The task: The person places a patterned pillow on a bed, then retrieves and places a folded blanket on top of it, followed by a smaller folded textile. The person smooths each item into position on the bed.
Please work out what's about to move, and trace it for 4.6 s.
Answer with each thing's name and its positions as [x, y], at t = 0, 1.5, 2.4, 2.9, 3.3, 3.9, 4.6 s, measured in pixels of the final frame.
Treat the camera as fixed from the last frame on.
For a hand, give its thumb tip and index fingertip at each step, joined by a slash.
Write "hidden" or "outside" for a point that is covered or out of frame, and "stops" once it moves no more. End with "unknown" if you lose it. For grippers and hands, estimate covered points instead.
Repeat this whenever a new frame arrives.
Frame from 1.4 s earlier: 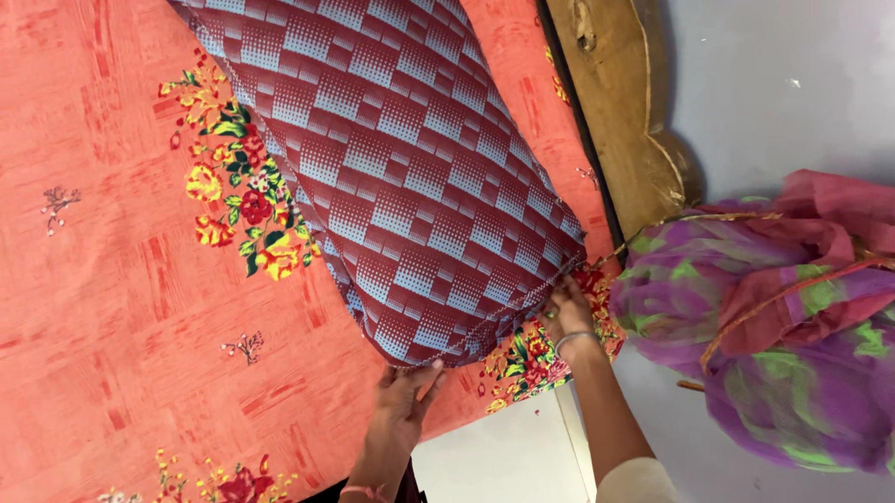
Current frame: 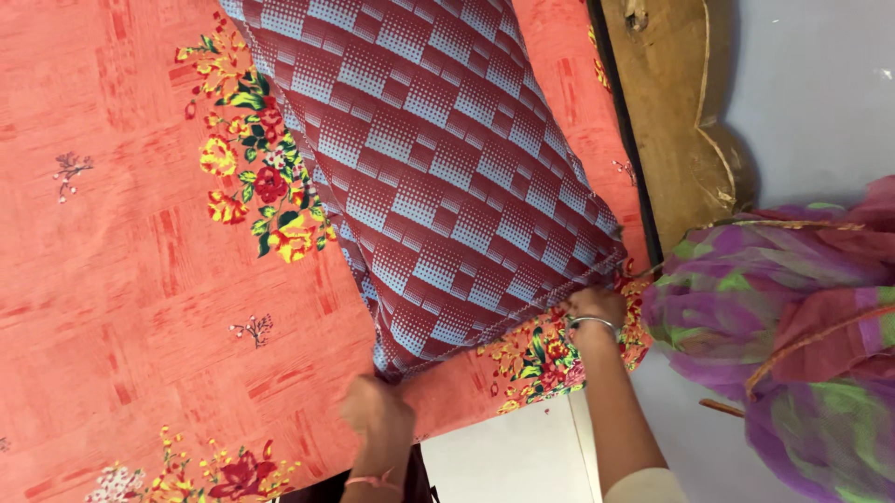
maroon and blue patterned pillow: [427, 140] [409, 158] [482, 126] [529, 153] [533, 184] [538, 170] [539, 167]
left hand: [370, 359]/[371, 352] [325, 291]/[326, 301] [462, 180]/[436, 166] [545, 224]/[490, 189] [547, 279]/[501, 236] [524, 228]/[456, 183] [510, 180]/[493, 115]
right hand: [576, 293]/[578, 289] [603, 252]/[619, 234] [653, 176]/[660, 172] [664, 205]/[676, 216] [665, 241]/[683, 253] [636, 193]/[690, 162] [574, 184]/[622, 153]

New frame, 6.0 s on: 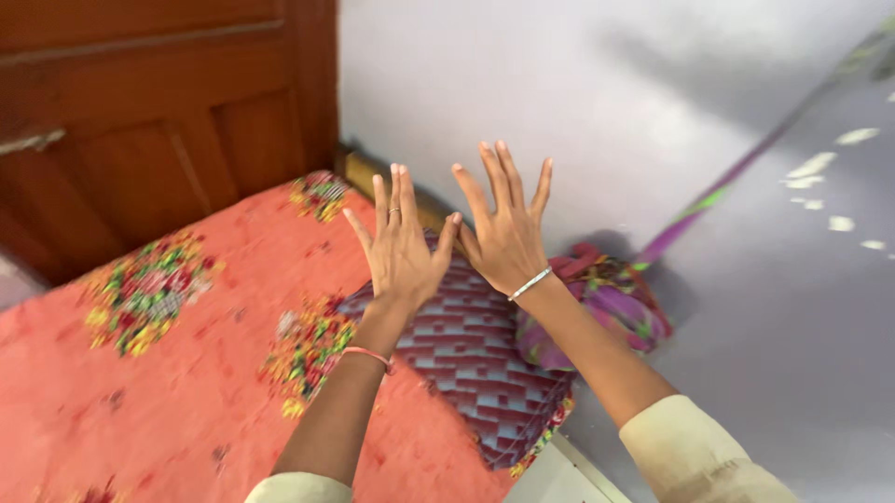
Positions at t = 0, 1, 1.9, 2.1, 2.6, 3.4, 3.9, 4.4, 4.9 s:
left hand: [457, 218]/[398, 170] outside unknown
right hand: [454, 217]/[459, 170] outside unknown

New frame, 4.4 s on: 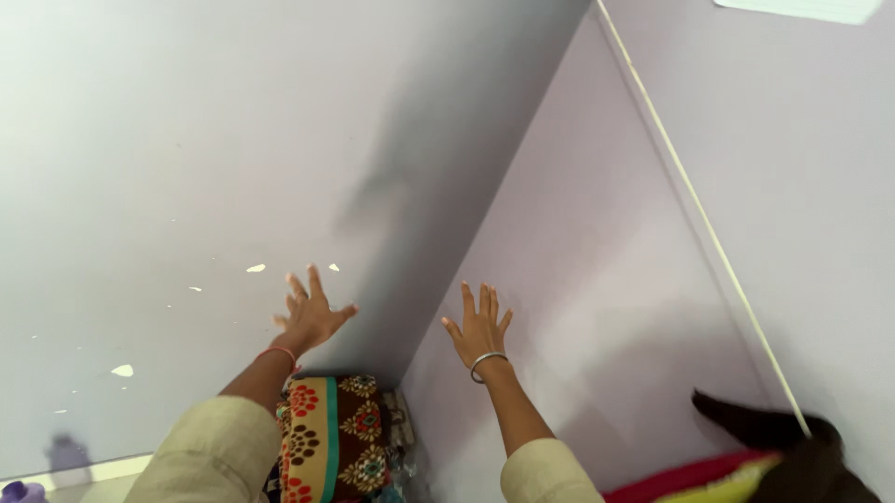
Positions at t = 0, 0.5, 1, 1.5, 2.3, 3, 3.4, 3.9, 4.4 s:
folded brown and beige blanket with teal stripe: [333, 439] [333, 439] [333, 439] [419, 328] [427, 324] [428, 313] [416, 294] [357, 226] [218, 222]
left hand: [358, 309]/[310, 266] [369, 313]/[319, 309] [383, 379]/[350, 369] [400, 388]/[352, 390] [412, 357]/[405, 373] [409, 330]/[404, 341] [388, 316]/[377, 319] [317, 252]/[314, 235] [186, 241]/[203, 225]
right hand: [445, 320]/[465, 284] [432, 328]/[461, 305] [442, 379]/[445, 397] [438, 392]/[425, 417] [474, 385]/[459, 398] [488, 359]/[485, 366] [496, 343]/[472, 354] [468, 262]/[438, 276] [363, 218]/[355, 230]

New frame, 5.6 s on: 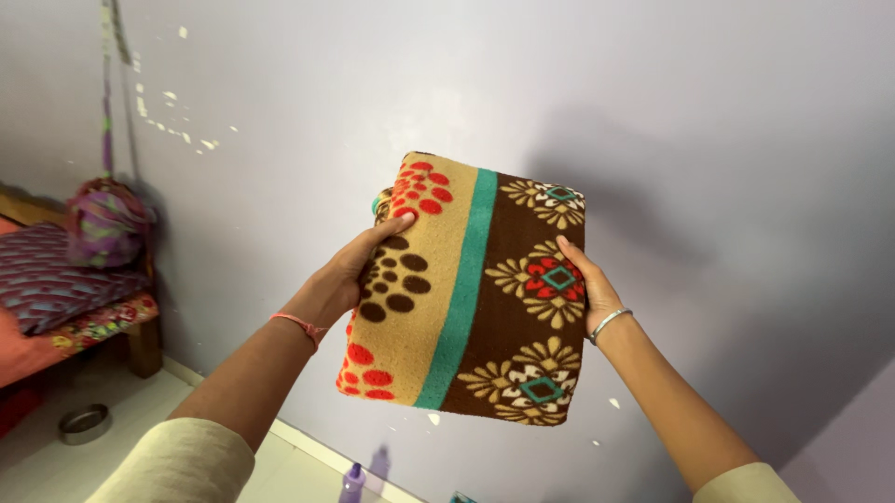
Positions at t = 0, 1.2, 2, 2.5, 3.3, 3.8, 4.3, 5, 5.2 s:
folded brown and beige blanket with teal stripe: [468, 291] [229, 203] [8, 100] outside outside outside outside outside outside
left hand: [411, 220]/[413, 248] [121, 108]/[137, 144] outside outside outside outside outside outside outside
right hand: [561, 237]/[544, 249] [319, 139]/[312, 155] [113, 44]/[105, 57] [75, 47]/[75, 62] outside outside outside outside outside

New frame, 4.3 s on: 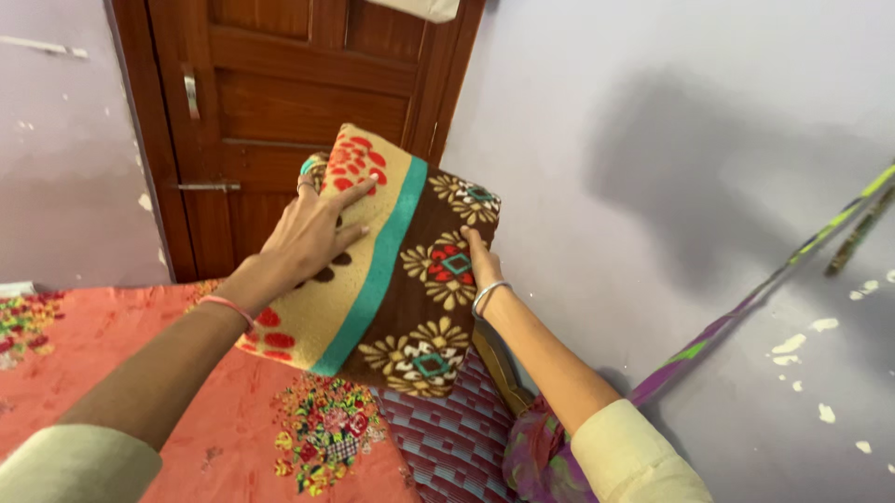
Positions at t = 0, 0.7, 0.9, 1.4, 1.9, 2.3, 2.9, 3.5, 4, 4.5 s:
folded brown and beige blanket with teal stripe: [380, 265] [380, 254] [368, 286] [358, 346] [356, 374] [338, 395] [337, 418] [333, 401] [334, 422] [329, 412]
left hand: [367, 232]/[372, 173] [362, 240]/[370, 221] [349, 263]/[350, 243] [304, 313]/[280, 329] [311, 335]/[309, 365] [298, 369]/[298, 379] [300, 393]/[301, 389] [321, 373]/[324, 352] [317, 378]/[305, 372] [328, 419]/[319, 399]
right hand: [463, 230]/[449, 244] [440, 236]/[450, 245] [421, 254]/[434, 263] [407, 313]/[417, 315] [407, 336]/[401, 348] [380, 360]/[373, 371] [379, 387]/[376, 395] [376, 372]/[374, 355] [354, 376]/[364, 367] [342, 430]/[346, 408]

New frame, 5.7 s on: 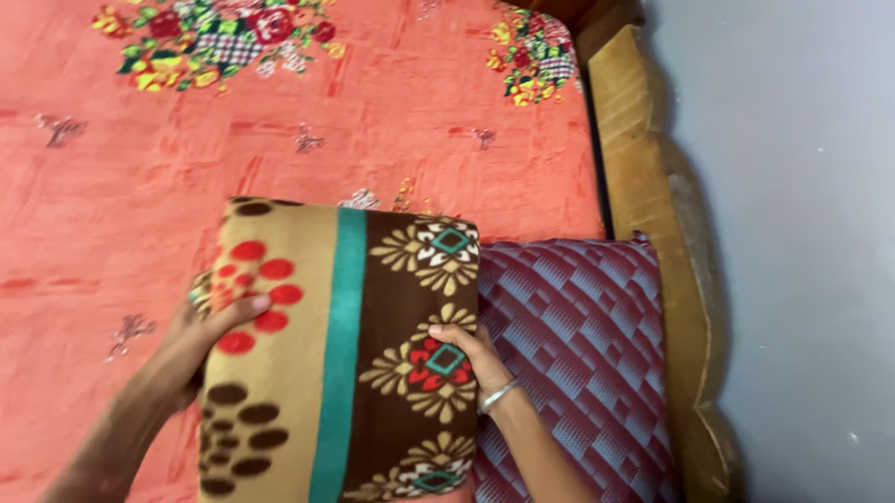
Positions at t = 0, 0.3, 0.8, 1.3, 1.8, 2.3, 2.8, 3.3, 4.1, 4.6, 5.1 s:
folded brown and beige blanket with teal stripe: [343, 356] [467, 227] [553, 140] [552, 145] [550, 165] [550, 167] [547, 158] [551, 155] [554, 151] [551, 155] [550, 164]
left hand: [264, 304]/[262, 282] [398, 144]/[395, 137] [545, 95]/[485, 101] [525, 120]/[465, 126] [556, 125]/[549, 85] [538, 137]/[540, 89] [559, 150]/[559, 110] [557, 149]/[559, 108] [550, 178]/[555, 135] [520, 208]/[531, 165] [489, 205]/[489, 168]
right hand: [436, 330]/[431, 319] [552, 191]/[539, 195] [609, 116]/[613, 134] [590, 136]/[622, 146] [578, 108]/[598, 79] [575, 116]/[593, 90] [573, 111]/[599, 85] [580, 174]/[613, 156] stops

